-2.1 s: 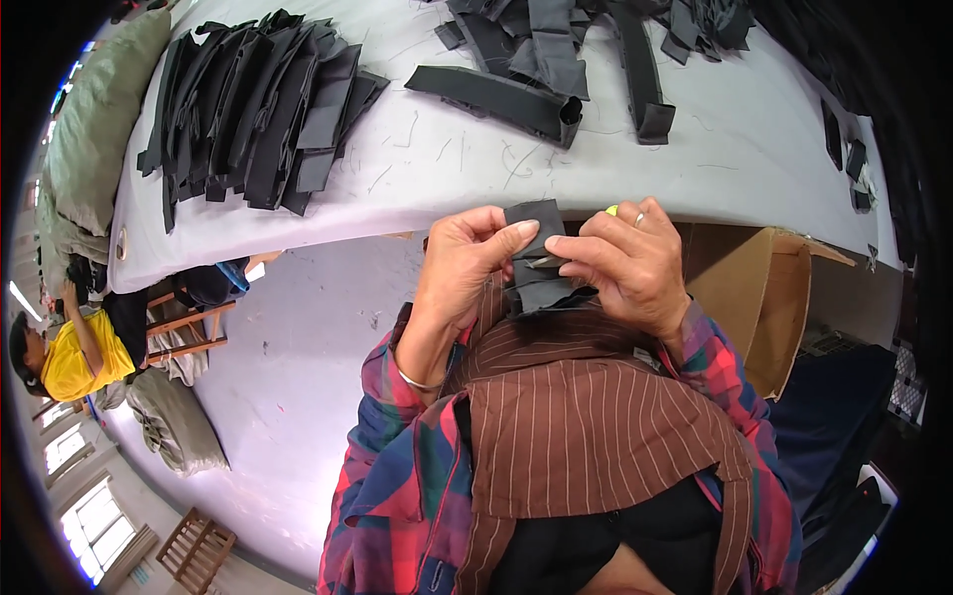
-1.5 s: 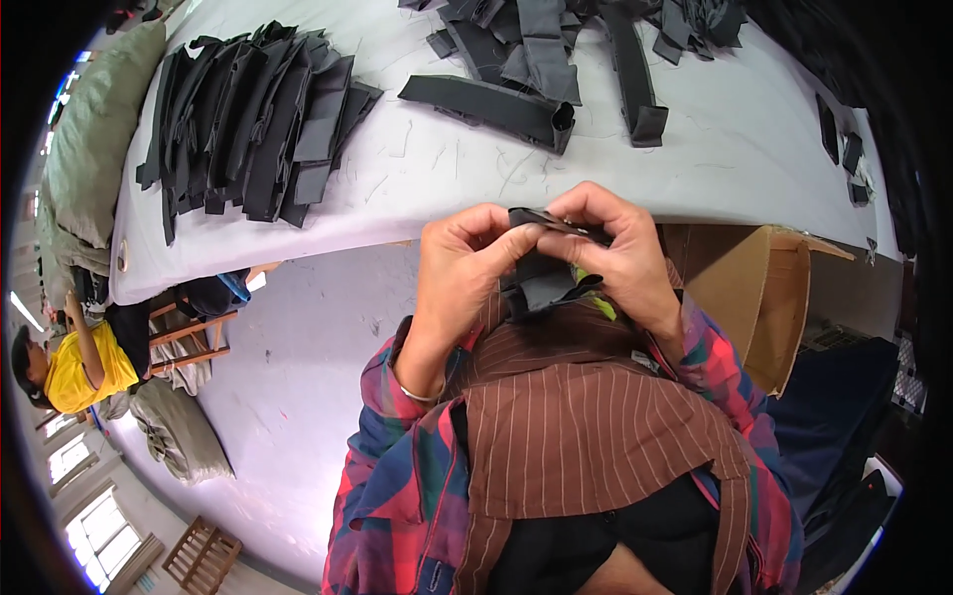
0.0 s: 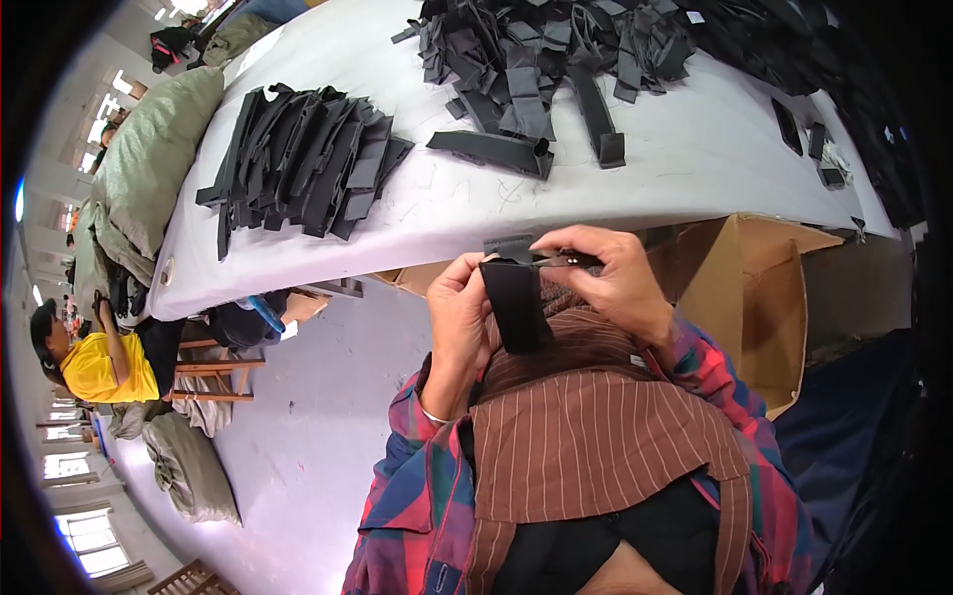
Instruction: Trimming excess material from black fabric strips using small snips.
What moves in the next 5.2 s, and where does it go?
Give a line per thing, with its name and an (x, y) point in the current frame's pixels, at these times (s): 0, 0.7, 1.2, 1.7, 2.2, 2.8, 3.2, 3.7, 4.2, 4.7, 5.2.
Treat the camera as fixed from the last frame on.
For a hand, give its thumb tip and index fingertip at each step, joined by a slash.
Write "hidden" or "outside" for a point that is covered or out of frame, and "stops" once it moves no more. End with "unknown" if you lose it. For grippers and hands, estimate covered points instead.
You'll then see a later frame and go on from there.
small black thread snips: (569, 260) (544, 265) (595, 207) (557, 173) (562, 165) (529, 159) (546, 137) (532, 167) (532, 203) (564, 147) (567, 147)
black fabric strip: (514, 295) (506, 315) (498, 290) (496, 155) (495, 138) (470, 138) (472, 146) (478, 150) (498, 160) (502, 147) (504, 145)
left hand: (491, 258)/(500, 258) (478, 291)/(483, 276) (468, 259)/(477, 252) (498, 188)/(471, 153) (506, 169)/(496, 158) (481, 165)/(462, 165) (482, 169)/(462, 169) (482, 171)/(465, 170) (471, 173)/(482, 170) (502, 171)/(491, 156) (509, 174)/(497, 159)
right hand: (554, 271)/(543, 249) (543, 271)/(545, 254) (571, 222)/(573, 195) (517, 185)/(517, 172) (534, 173)/(523, 161) (526, 174)/(519, 154) (531, 148)/(525, 139) (539, 172)/(532, 158) (540, 204)/(526, 190) (561, 159)/(555, 137) (560, 157)/(559, 142)

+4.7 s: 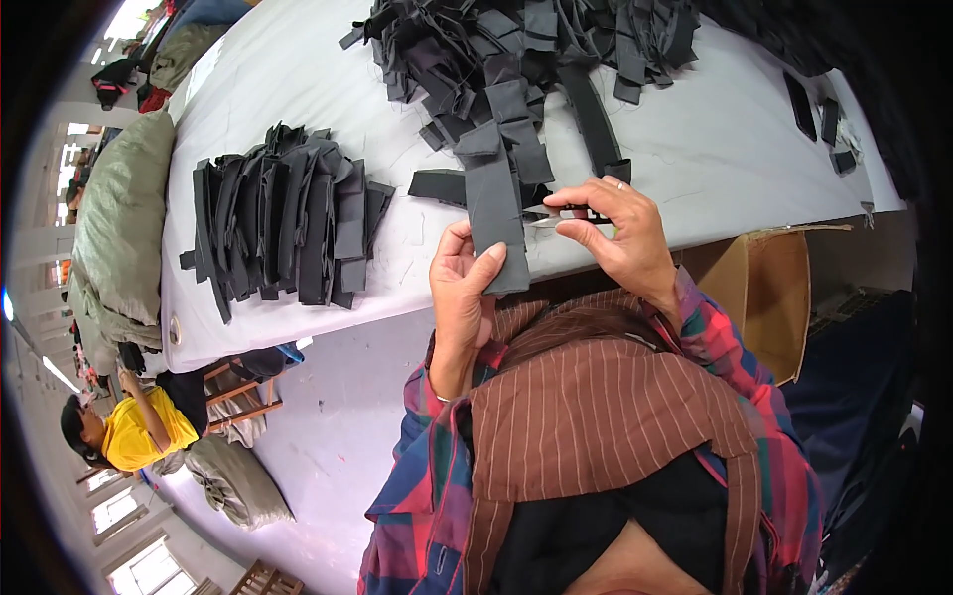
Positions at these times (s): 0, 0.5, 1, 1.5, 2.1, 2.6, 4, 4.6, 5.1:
small black thread snips: (566, 214) (569, 212) (547, 226) (530, 231) (576, 145) (550, 241) (577, 210) (556, 244) (584, 234)
black fabric strip: (494, 211) (496, 209) (506, 209) (511, 217) (546, 232) (513, 266) (531, 217) (488, 240) (516, 233)
left hand: (498, 246)/(483, 220) (506, 249)/(490, 225) (515, 255)/(499, 233) (520, 265)/(506, 241) (542, 276)/(533, 249) (502, 243)/(503, 237) (478, 232)/(463, 200) (480, 218)/(480, 208) (517, 220)/(509, 210)
right hand: (563, 230)/(555, 203) (561, 224)/(560, 206) (540, 234)/(540, 216) (539, 236)/(539, 215) (543, 155)/(537, 164) (534, 248)/(524, 234) (563, 244)/(532, 202) (548, 261)/(533, 252) (578, 241)/(577, 227)

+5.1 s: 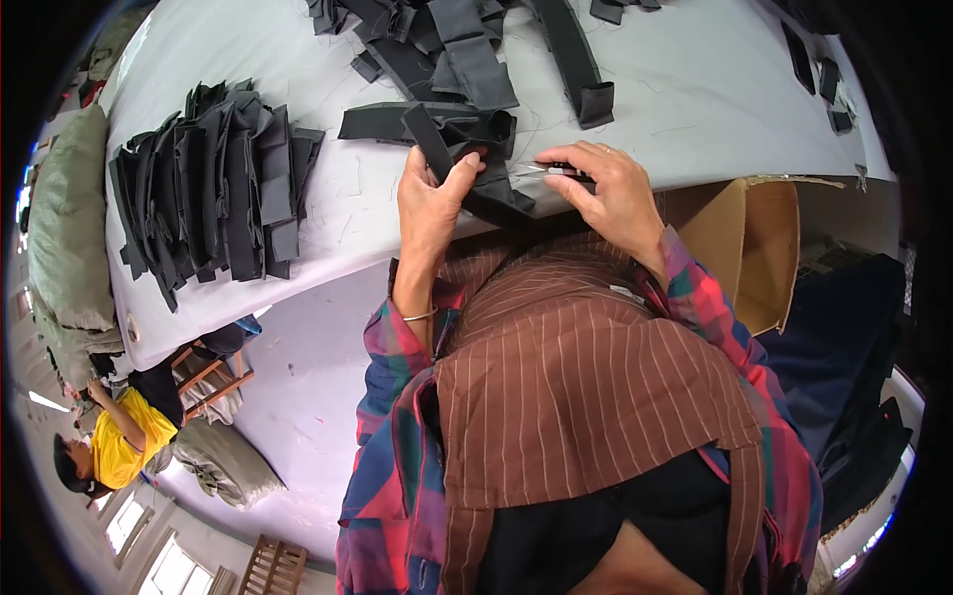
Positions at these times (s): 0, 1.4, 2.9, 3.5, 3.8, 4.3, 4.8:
small black thread snips: (557, 170) (536, 171) (532, 188) (534, 172) (523, 188) (508, 174) (515, 177)
left hand: (474, 155)/(464, 144) (471, 166)/(460, 144) (478, 179)/(467, 151) (485, 186)/(469, 158) (477, 186)/(469, 157) (478, 191)/(466, 165) (457, 189)/(447, 167)
right hand: (551, 179)/(548, 161) (525, 180)/(524, 162) (527, 195)/(525, 183) (521, 185)/(525, 175) (537, 193)/(525, 183) (506, 177)/(501, 165) (488, 206)/(487, 153)

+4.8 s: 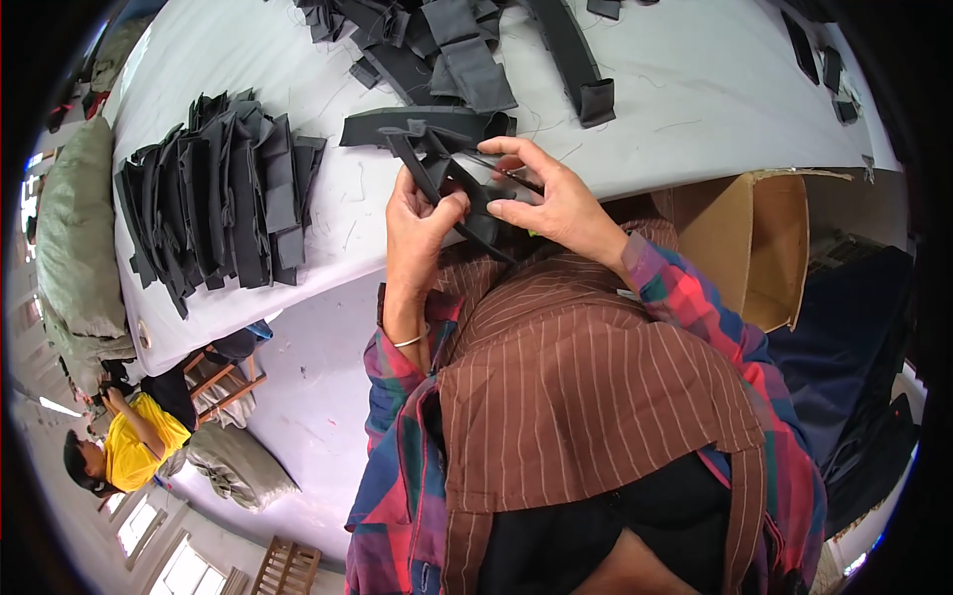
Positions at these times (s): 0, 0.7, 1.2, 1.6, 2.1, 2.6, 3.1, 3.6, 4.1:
small black thread snips: (515, 178) (532, 137) (526, 154) (537, 177) (545, 194) (548, 229) (528, 243) (554, 215) (536, 231)
black fabric strip: (462, 187) (495, 207) (517, 204) (506, 218) (509, 249) (527, 269) (526, 280) (516, 263) (519, 260)
left hand: (457, 193)/(448, 170) (493, 235)/(513, 215) (495, 251)/(527, 228) (481, 214)/(486, 165) (479, 211)/(484, 175) (535, 266)/(528, 202) (530, 267)/(522, 212) (519, 254)/(505, 195) (519, 255)/(504, 197)
right hand: (489, 209)/(487, 155) (520, 157)/(500, 142) (519, 172)/(486, 139) (523, 182)/(494, 148) (520, 219)/(498, 185) (531, 248)/(504, 220) (529, 238)/(520, 230) (550, 228)/(542, 196) (543, 237)/(535, 216)

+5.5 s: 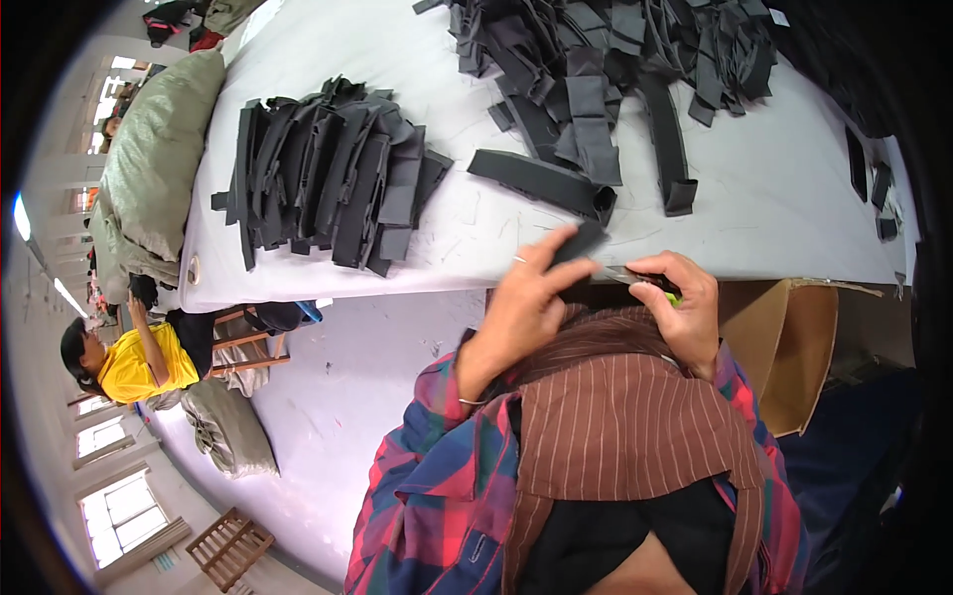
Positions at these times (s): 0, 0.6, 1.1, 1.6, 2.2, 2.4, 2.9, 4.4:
small black thread snips: (646, 278) (650, 277) (652, 282) (658, 278) (624, 255) (626, 254) (624, 240) (687, 200)
black fabric strip: (573, 250) (339, 164) (362, 176) stops
black fabric strip: (542, 183) (542, 183) (542, 183) (554, 199) (568, 245) (574, 265) (584, 265) (614, 242)
left hand: (548, 293)/(590, 264) (322, 147)/(324, 120) (364, 166)/(378, 138) (533, 220)/(543, 177) (575, 277)/(550, 241) (599, 280)/(580, 249) (605, 286)/(585, 259) (614, 254)/(598, 241)
right hand: (637, 285)/(638, 267) (633, 283)/(632, 268) (637, 287)/(636, 268) (642, 283)/(642, 265) (619, 264)/(619, 243) (622, 264)/(621, 241) (629, 251)/(631, 231) (662, 202)/(668, 179)

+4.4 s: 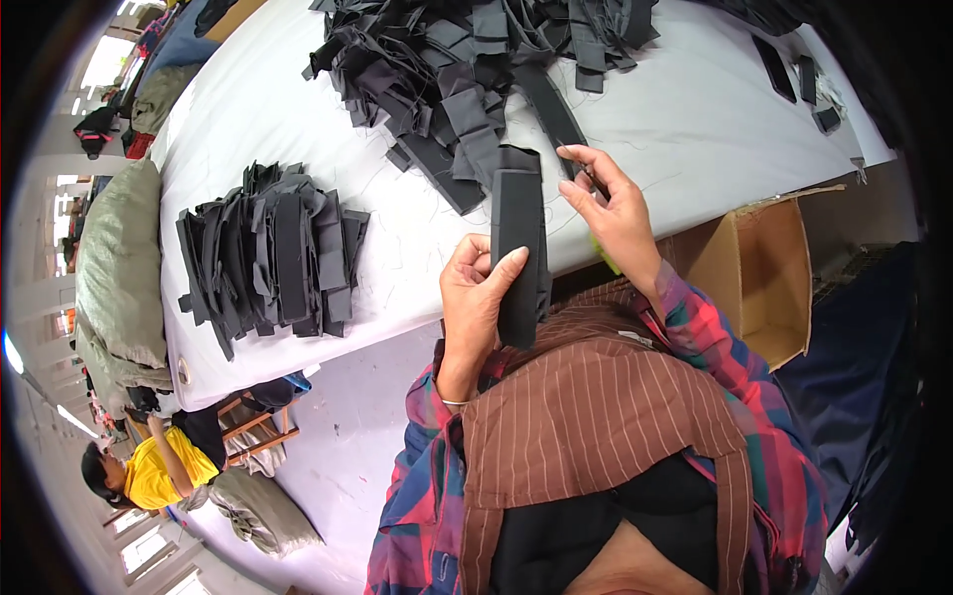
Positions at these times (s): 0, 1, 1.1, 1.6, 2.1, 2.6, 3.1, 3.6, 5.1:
small black thread snips: (588, 176) (566, 190) (552, 184) (541, 193) (548, 203) (554, 206) (592, 165) (548, 210) (523, 233)
black fabric strip: (520, 245) (514, 264) (512, 259) (515, 266) (510, 277) (504, 264) (502, 198) (466, 173) (491, 236)
left hand: (526, 256)/(510, 248) (504, 263)/(498, 238) (500, 263)/(498, 232) (518, 236)/(507, 208) (488, 238)/(483, 221) (480, 238)/(466, 214) (464, 255)/(454, 239) (491, 229)/(457, 183) (501, 253)/(507, 230)
right hand: (562, 188)/(562, 163) (549, 196)/(546, 180) (536, 199)/(532, 168) (509, 207)/(512, 207) (540, 213)/(540, 191) (533, 224)/(540, 206) (556, 179)/(557, 184) (526, 234)/(516, 230) (510, 236)/(501, 221)

